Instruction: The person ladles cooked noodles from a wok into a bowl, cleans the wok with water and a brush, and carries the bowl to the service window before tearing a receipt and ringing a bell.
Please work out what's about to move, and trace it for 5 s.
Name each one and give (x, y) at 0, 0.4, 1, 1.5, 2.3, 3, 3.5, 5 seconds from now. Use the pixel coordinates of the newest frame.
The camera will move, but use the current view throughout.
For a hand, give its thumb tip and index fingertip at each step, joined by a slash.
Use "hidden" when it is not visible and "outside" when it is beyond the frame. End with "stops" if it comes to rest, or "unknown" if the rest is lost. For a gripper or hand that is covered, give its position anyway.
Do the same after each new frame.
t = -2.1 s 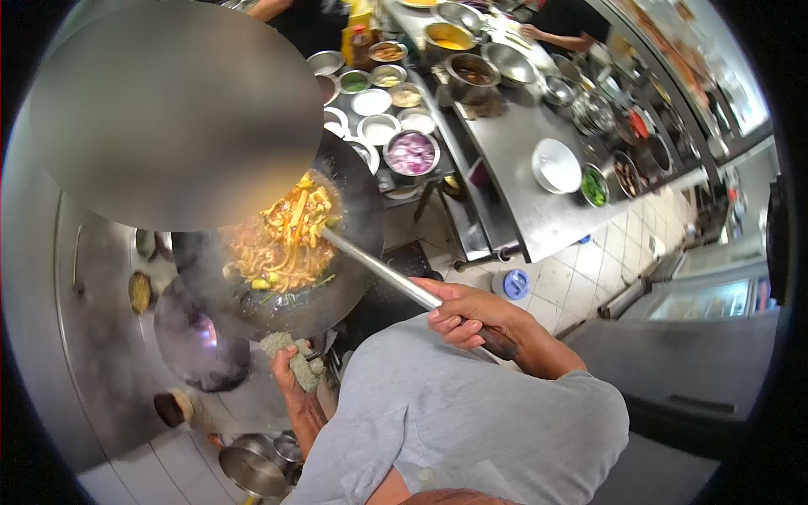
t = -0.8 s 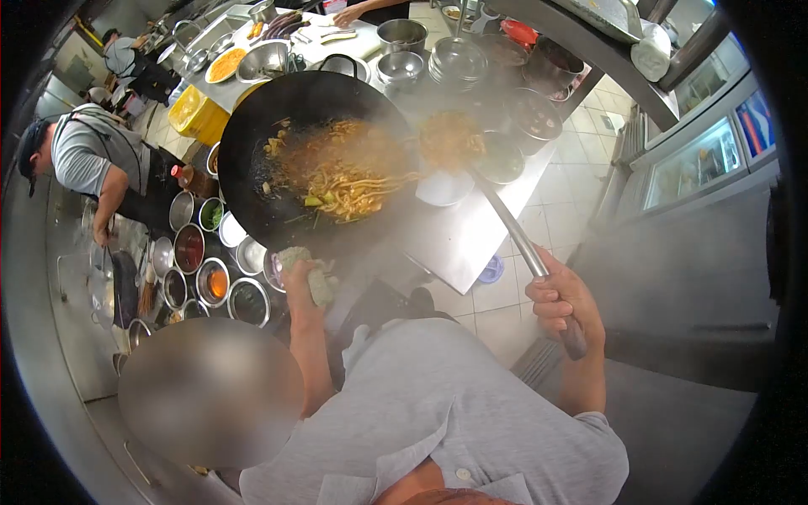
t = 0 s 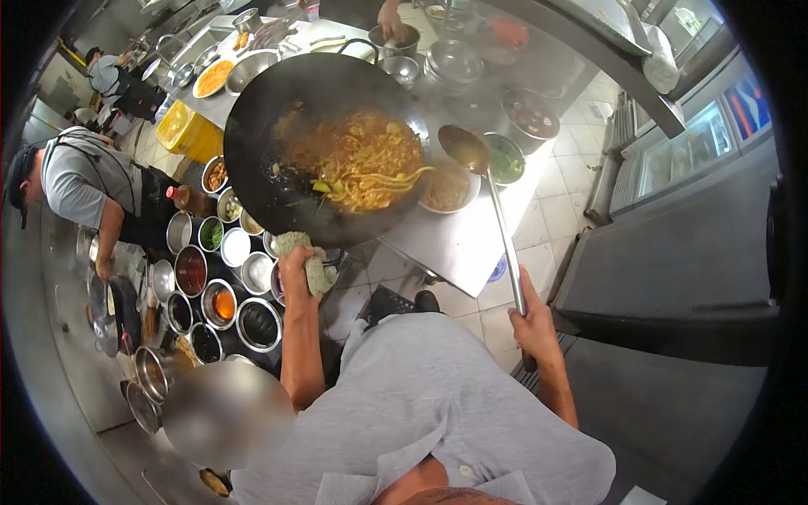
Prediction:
large black wok: (326, 149) (337, 146) (347, 134) (340, 121) (356, 112) (366, 97) (368, 88) (350, 89)
long-handled steel ladle: (501, 225) (459, 189) (441, 219) (501, 232) (478, 193) (485, 225) (457, 214) (486, 222)
grey-green cloth: (307, 260) (320, 252) (326, 238) (323, 225) (330, 225) (342, 212) (342, 205) (326, 200)
left hand: (306, 250)/(306, 242) (320, 238)/(318, 230) (327, 225)/(323, 213) (321, 212)/(319, 203) (328, 213)/(319, 199) (342, 199)/(327, 187) (343, 194)/(327, 180) (326, 188)/(310, 175)
right hand: (517, 310)/(525, 264) (476, 250)/(479, 199) (475, 273)/(456, 239) (514, 305)/(518, 261) (491, 262)/(499, 214) (505, 313)/(516, 271) (480, 287)/(486, 249) (504, 295)/(510, 264)

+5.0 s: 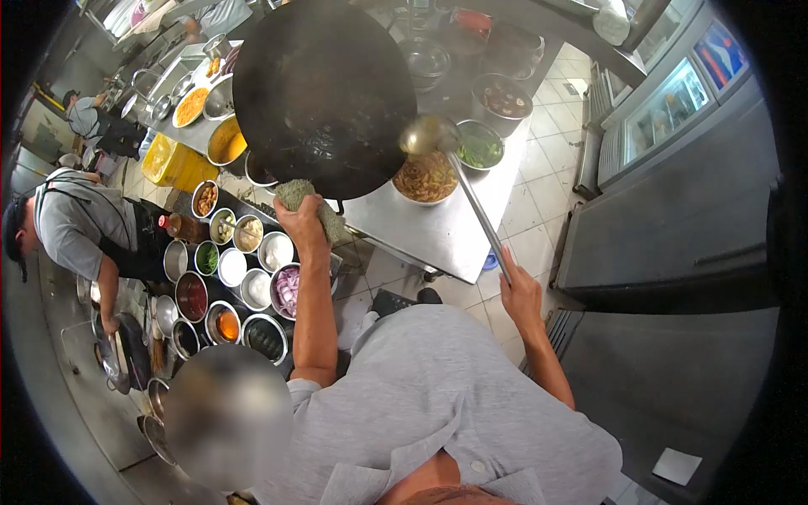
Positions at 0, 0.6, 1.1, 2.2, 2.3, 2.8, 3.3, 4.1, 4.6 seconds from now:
large black wok: (324, 100) (319, 104) (310, 150) (295, 477) (300, 484) (290, 500) (280, 496) stops
long-handled steel ladle: (476, 210) (477, 225) (458, 200) (277, 424) (267, 441) (237, 489) (215, 490) (188, 465) (223, 501)
grey-green cloth: (316, 208) (311, 210) (306, 263) outside outside outside (299, 495) (296, 491) (296, 485)
left hand: (314, 196)/(298, 187) (309, 199)/(293, 191) (297, 249)/(292, 243) outside outside/(349, 504) (316, 503)/(319, 503) (300, 493)/(301, 491) (297, 490)/(297, 486) (296, 487)/(296, 484)
right hand: (506, 279)/(506, 247) (514, 289)/(509, 262) (485, 283)/(489, 250) (336, 420)/(318, 415) (312, 434)/(297, 429) (254, 473)/(242, 472) (214, 479)/(215, 477) (181, 457)/(179, 455) (204, 482)/(209, 488)

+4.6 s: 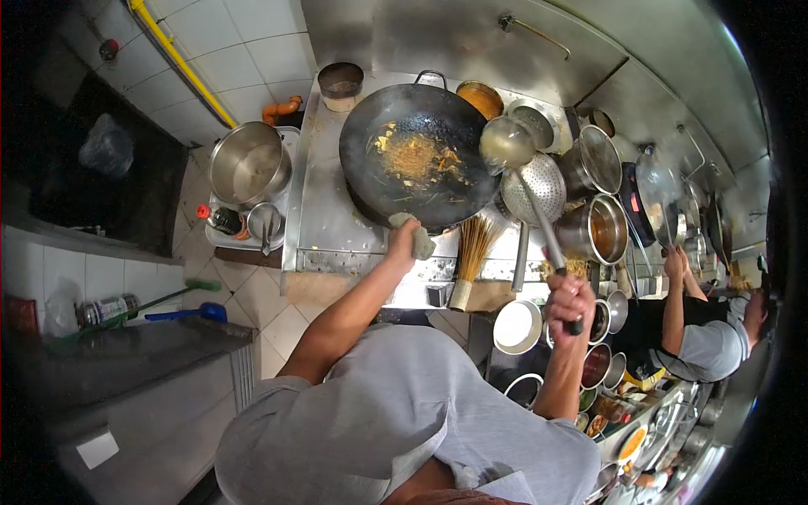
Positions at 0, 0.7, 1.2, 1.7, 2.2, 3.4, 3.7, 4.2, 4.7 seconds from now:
long-handled steel ladle: (540, 217) (502, 205) (598, 117) (602, 138) (602, 156) (575, 161) (542, 193) (425, 218) (408, 214)
grey-green cloth: (418, 237) (414, 238) (345, 280) stops
bamboo wok brush: (470, 260) (470, 260) (470, 260) (470, 260) (470, 260) (470, 260) (470, 260) (470, 260) (508, 219)
left hand: (415, 221)/(415, 221) (415, 222)/(415, 223) (353, 271)/(334, 263) (351, 285)/(324, 276) (349, 289)/(322, 278) (325, 284)/(307, 276) (371, 259)/(364, 243) (422, 247)/(437, 256) (397, 249)/(406, 251)
right hand: (575, 278)/(569, 270) (509, 289)/(517, 256) (585, 163)/(598, 143) (589, 200)/(601, 172) (586, 220)/(598, 192) (592, 182)/(591, 180) (567, 239)/(547, 217) (449, 268)/(461, 248) (492, 273)/(519, 248)

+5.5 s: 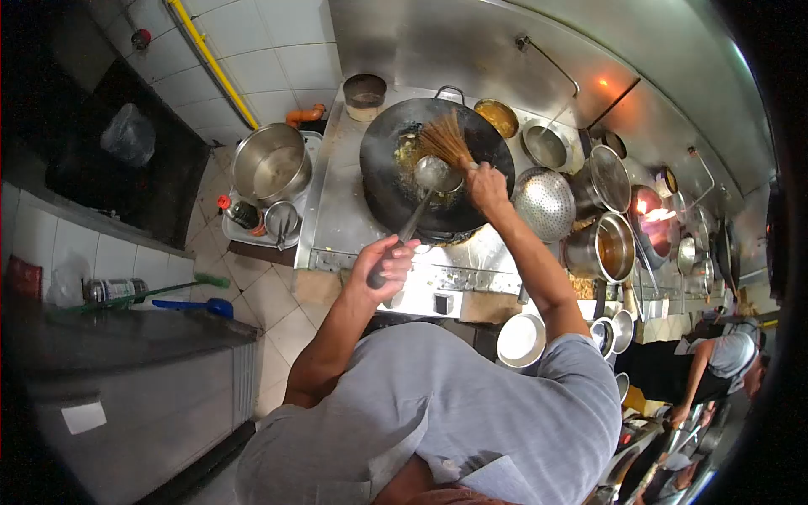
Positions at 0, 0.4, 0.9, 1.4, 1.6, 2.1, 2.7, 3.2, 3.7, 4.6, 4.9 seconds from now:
long-handled steel ladle: (414, 220) (412, 217) (401, 217) (468, 230) (511, 249) (494, 271) stops
bamboo wok brush: (452, 146) (445, 180) (481, 158) (546, 160) (563, 176) (463, 183) (433, 150) (435, 171) (443, 149) (440, 130) (463, 210)
left hand: (395, 237)/(417, 241) (385, 241)/(405, 245) (357, 277)/(355, 250) (415, 288)/(423, 261) (468, 293)/(474, 270) (460, 246)/(454, 239) (446, 239)/(433, 245) stops
right hand: (466, 180)/(464, 169) (475, 193)/(475, 178) (490, 173)/(488, 167) (545, 193)/(548, 188) (554, 227)/(565, 214) (494, 212)/(494, 186) (442, 168)/(455, 165) (445, 167)/(455, 163) (453, 163)/(459, 160) (450, 146)/(462, 146) (477, 227)/(490, 225)

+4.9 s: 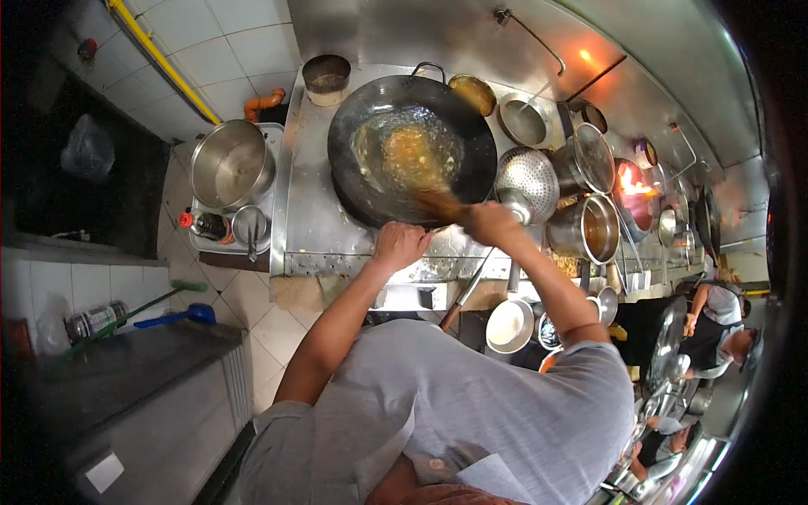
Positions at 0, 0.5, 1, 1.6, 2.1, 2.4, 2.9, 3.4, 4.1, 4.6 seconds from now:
large black wok: (412, 151) (410, 152) (412, 154) (412, 154) (412, 154) (412, 154) (415, 151) (410, 159) (412, 161) (445, 160)
grey-green cloth: (333, 292) (333, 292) (333, 292) (333, 292) (331, 287) (330, 285) (398, 238) (377, 239) (350, 234) (376, 240)
bamboo wok brush: (444, 206) (428, 159) (417, 154) (416, 155) (439, 173) (448, 227) (461, 223) (453, 233) (470, 219) (434, 176)
left hand: (431, 237)/(417, 241) (425, 235)/(416, 237) (419, 245)/(420, 233) (416, 264)/(412, 234) (361, 271)/(338, 247) (342, 291)/(319, 282) (387, 214)/(397, 223) (377, 221)/(377, 221) (355, 224)/(338, 207) (389, 239)/(359, 211)
right hand: (461, 225)/(474, 220) (441, 158)/(442, 154) (428, 151)/(432, 144) (430, 161)/(435, 152) (456, 182)/(469, 188) (470, 235)/(454, 243) (473, 257)/(462, 253) (453, 282)/(462, 266) (468, 265)/(473, 252) (421, 231)/(444, 203)

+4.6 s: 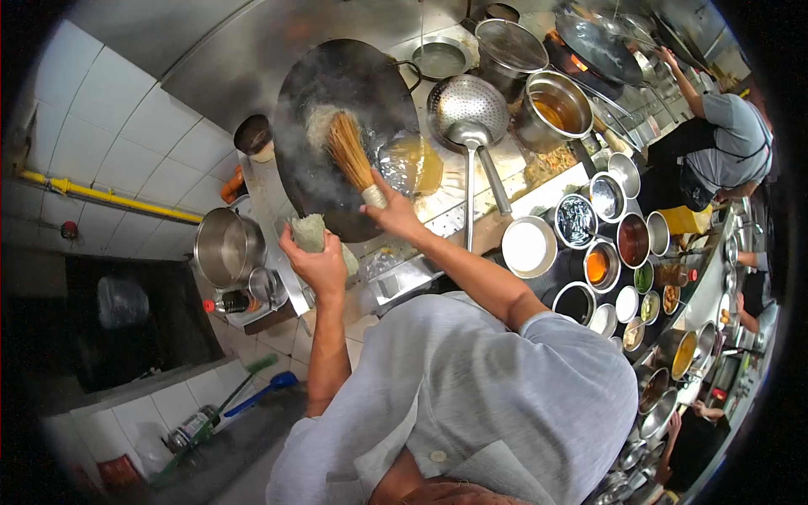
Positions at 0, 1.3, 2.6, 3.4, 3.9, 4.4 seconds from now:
long-handled steel ladle: (470, 196) (482, 168) (457, 112) (469, 76) (457, 70) (448, 131)
grey-green cloth: (318, 239) (361, 225) (352, 286) (346, 323) (353, 322) (351, 300)
bamboo wok brush: (355, 159) (444, 215) stops
left hand: (327, 233)/(290, 225) (354, 215)/(343, 227) (353, 272)/(356, 267) (342, 314)/(345, 310) (351, 312)/(350, 306) (351, 290)/(353, 282)
right hand: (364, 210)/(376, 175) (473, 237)/(478, 244) (519, 150)/(500, 150) (478, 104)/(480, 108) (472, 74)/(480, 75) (495, 166)/(480, 164)

